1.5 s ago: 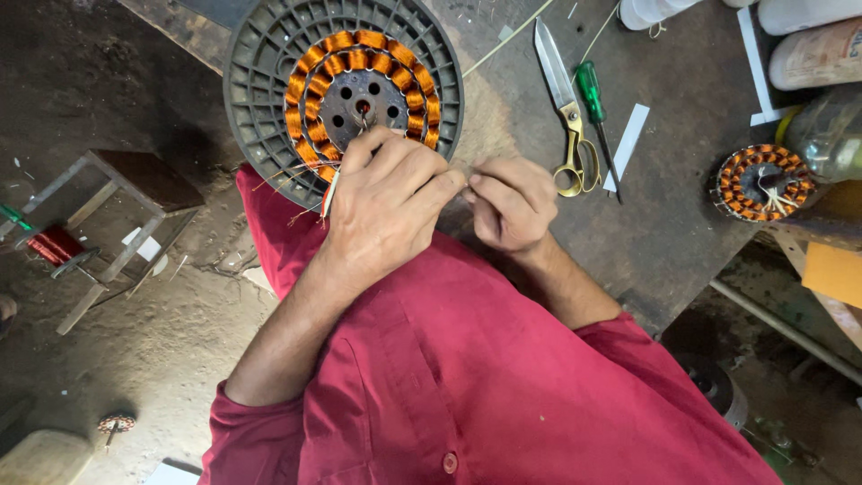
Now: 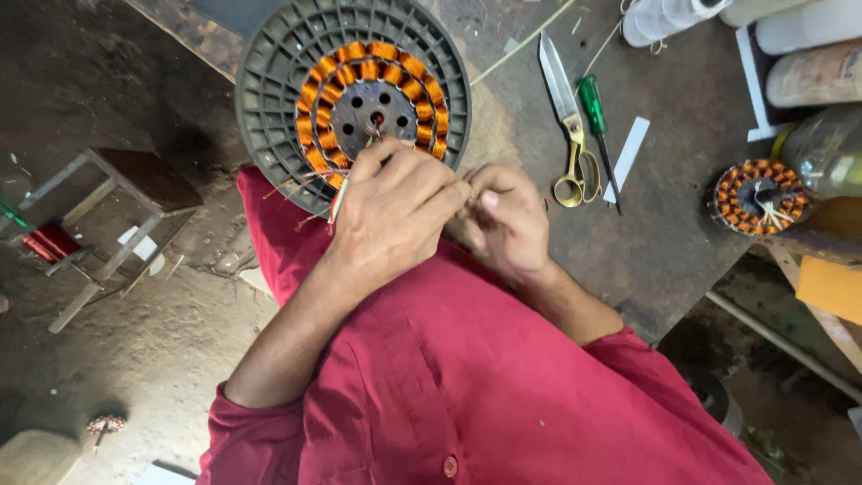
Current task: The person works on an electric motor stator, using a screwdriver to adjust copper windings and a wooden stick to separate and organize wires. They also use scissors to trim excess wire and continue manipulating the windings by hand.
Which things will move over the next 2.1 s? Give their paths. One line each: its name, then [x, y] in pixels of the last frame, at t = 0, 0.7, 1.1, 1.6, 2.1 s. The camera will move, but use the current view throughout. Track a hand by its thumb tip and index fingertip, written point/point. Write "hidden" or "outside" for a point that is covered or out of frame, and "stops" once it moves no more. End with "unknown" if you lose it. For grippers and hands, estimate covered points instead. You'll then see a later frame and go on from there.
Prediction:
right hand: [489, 200]/[472, 200] [464, 208]/[480, 190] [466, 212]/[472, 198] [471, 199]/[478, 198] [477, 190]/[488, 192]

